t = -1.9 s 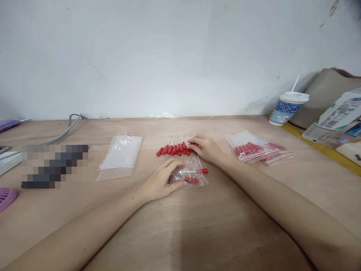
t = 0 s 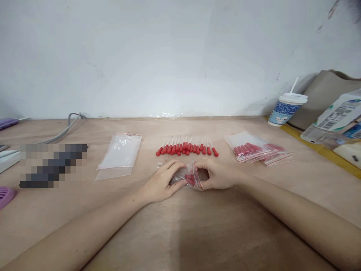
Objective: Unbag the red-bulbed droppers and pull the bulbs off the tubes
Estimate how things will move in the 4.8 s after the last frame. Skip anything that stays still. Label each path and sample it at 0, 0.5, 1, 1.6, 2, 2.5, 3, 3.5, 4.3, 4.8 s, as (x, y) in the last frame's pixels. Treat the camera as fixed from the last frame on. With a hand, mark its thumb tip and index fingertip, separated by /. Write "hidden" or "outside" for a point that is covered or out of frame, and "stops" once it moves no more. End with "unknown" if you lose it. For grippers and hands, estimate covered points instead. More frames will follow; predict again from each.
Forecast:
clear zip bag: (186, 175) (186, 174) (188, 173) (190, 173) (190, 178) (190, 178) (190, 178) (190, 178) (183, 185) (129, 147)
bunch of red-bulbed droppers: (190, 178) (190, 176) (193, 168) (226, 131) (199, 134) (192, 144) (200, 141) (196, 146) stops
left hand: (186, 181)/(188, 167) (185, 180)/(187, 166) (186, 184)/(188, 164) (186, 185)/(192, 167) (187, 190)/(198, 175) unknown
right hand: (197, 187)/(195, 182) (194, 185)/(197, 178) (198, 176)/(196, 167) (231, 130)/(231, 128) (206, 139)/(199, 137) (193, 148)/(191, 147) (199, 143)/(196, 140) (196, 158)/(195, 154) (237, 143)/(245, 140) (243, 141)/(251, 147)

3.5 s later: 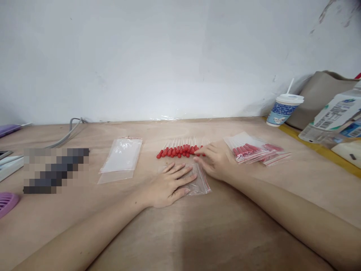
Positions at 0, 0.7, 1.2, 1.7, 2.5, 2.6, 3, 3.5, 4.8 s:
clear zip bag: (191, 180) (184, 186) (130, 150) (126, 156) (121, 159) stops
clear zip bag: (244, 148) (241, 147) (243, 149) (215, 157) (191, 180) (188, 179) stops
left hand: (189, 192)/(197, 175) (178, 175)/(173, 169) (122, 147)/(120, 134) (120, 157)/(117, 155) (201, 195)/(207, 176) (198, 193)/(203, 174) (197, 177)/(204, 169) (198, 175)/(203, 172) (195, 173)/(194, 173)
right hand: (196, 160)/(195, 156) (236, 144)/(245, 141) (242, 142)/(250, 148) (221, 151)/(225, 150) (210, 170)/(212, 175) (210, 175)/(207, 176) (207, 179)/(205, 179) (207, 180)/(206, 183) (208, 175)/(203, 177)

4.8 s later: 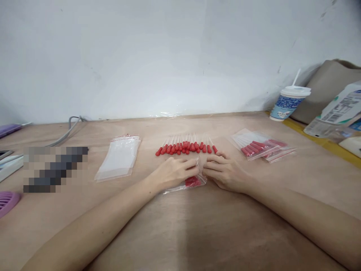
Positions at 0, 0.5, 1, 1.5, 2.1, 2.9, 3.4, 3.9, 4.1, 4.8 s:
clear zip bag: (186, 177) (189, 174) stops
bunch of red-bulbed droppers: hidden hidden hidden (191, 170) (199, 170) (210, 158) (226, 127) (202, 143) stops
left hand: (194, 171)/(194, 171) (188, 178)/(193, 163) (187, 184)/(190, 162) (187, 184)/(191, 161) (186, 183)/(191, 165) stops
right hand: (208, 172)/(203, 175) (206, 167)/(198, 168) (200, 170)/(198, 171) (194, 181)/(195, 171) (200, 185)/(198, 172) (217, 161)/(214, 156) (227, 129)/(228, 126) (203, 146)/(197, 140) (204, 143)/(201, 134) (199, 178)/(201, 173)

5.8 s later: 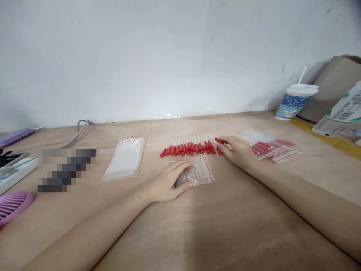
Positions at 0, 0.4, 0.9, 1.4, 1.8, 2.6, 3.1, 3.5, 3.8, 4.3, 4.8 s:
clear zip bag: (195, 172) (196, 171) (196, 172) (195, 174) (194, 175) (132, 149) (127, 156) (125, 161) stops
clear zip bag: (258, 144) (258, 144) (258, 144) (258, 144) (258, 144) (258, 127) (195, 190) (197, 188) (188, 176) stops
bunch of red-bulbed droppers: (218, 141) (216, 141) (209, 144) (209, 145) (209, 145) hidden hidden hidden hidden hidden hidden
left hand: (191, 185)/(194, 165) (191, 184)/(194, 165) (191, 185)/(195, 165) (190, 185)/(194, 167) (189, 182)/(190, 163) (134, 144)/(130, 141) (150, 147)/(144, 140) (201, 198)/(207, 175) (195, 185)/(199, 164) (201, 175)/(209, 167) (200, 169)/(208, 170)
right hand: (220, 144)/(216, 140) (215, 142)/(216, 141) (203, 142)/(206, 145) (212, 194)/(200, 183) (235, 145)/(235, 146) (262, 122)/(269, 126) (196, 178)/(198, 173) (213, 169)/(217, 170) (213, 174)/(211, 173) (209, 173)/(210, 174) (207, 174)/(204, 175)

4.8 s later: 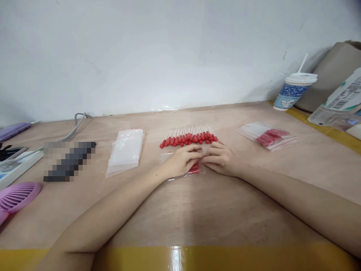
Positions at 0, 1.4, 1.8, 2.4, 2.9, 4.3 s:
clear zip bag: (185, 165) (193, 163) (193, 160) stops
bunch of red-bulbed droppers: hidden hidden (198, 158) (207, 151) (210, 149) (221, 136)
left hand: (198, 158)/(206, 158) (196, 175)/(197, 153) (196, 172)/(195, 149) (195, 171)/(195, 153) stops
right hand: (205, 162)/(202, 163) (203, 157)/(200, 161) (200, 166)/(199, 156) (207, 154)/(205, 153) (215, 146)/(214, 146) (223, 136)/(219, 134)

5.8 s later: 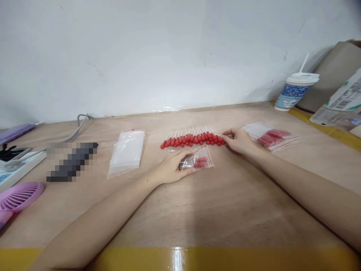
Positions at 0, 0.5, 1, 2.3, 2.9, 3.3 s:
bunch of red-bulbed droppers: (199, 163) (198, 164) (199, 165) (234, 121) (198, 133) (200, 135)
left hand: (196, 171)/(196, 154) (194, 172)/(196, 153) (194, 170)/(196, 154) (193, 172)/(196, 157) (195, 184)/(205, 167) (194, 187)/(205, 169)
right hand: (223, 137)/(223, 135) (207, 162)/(203, 162) (201, 171)/(202, 167) (236, 115)/(235, 114) (199, 134)/(194, 131) (205, 156)/(200, 153)

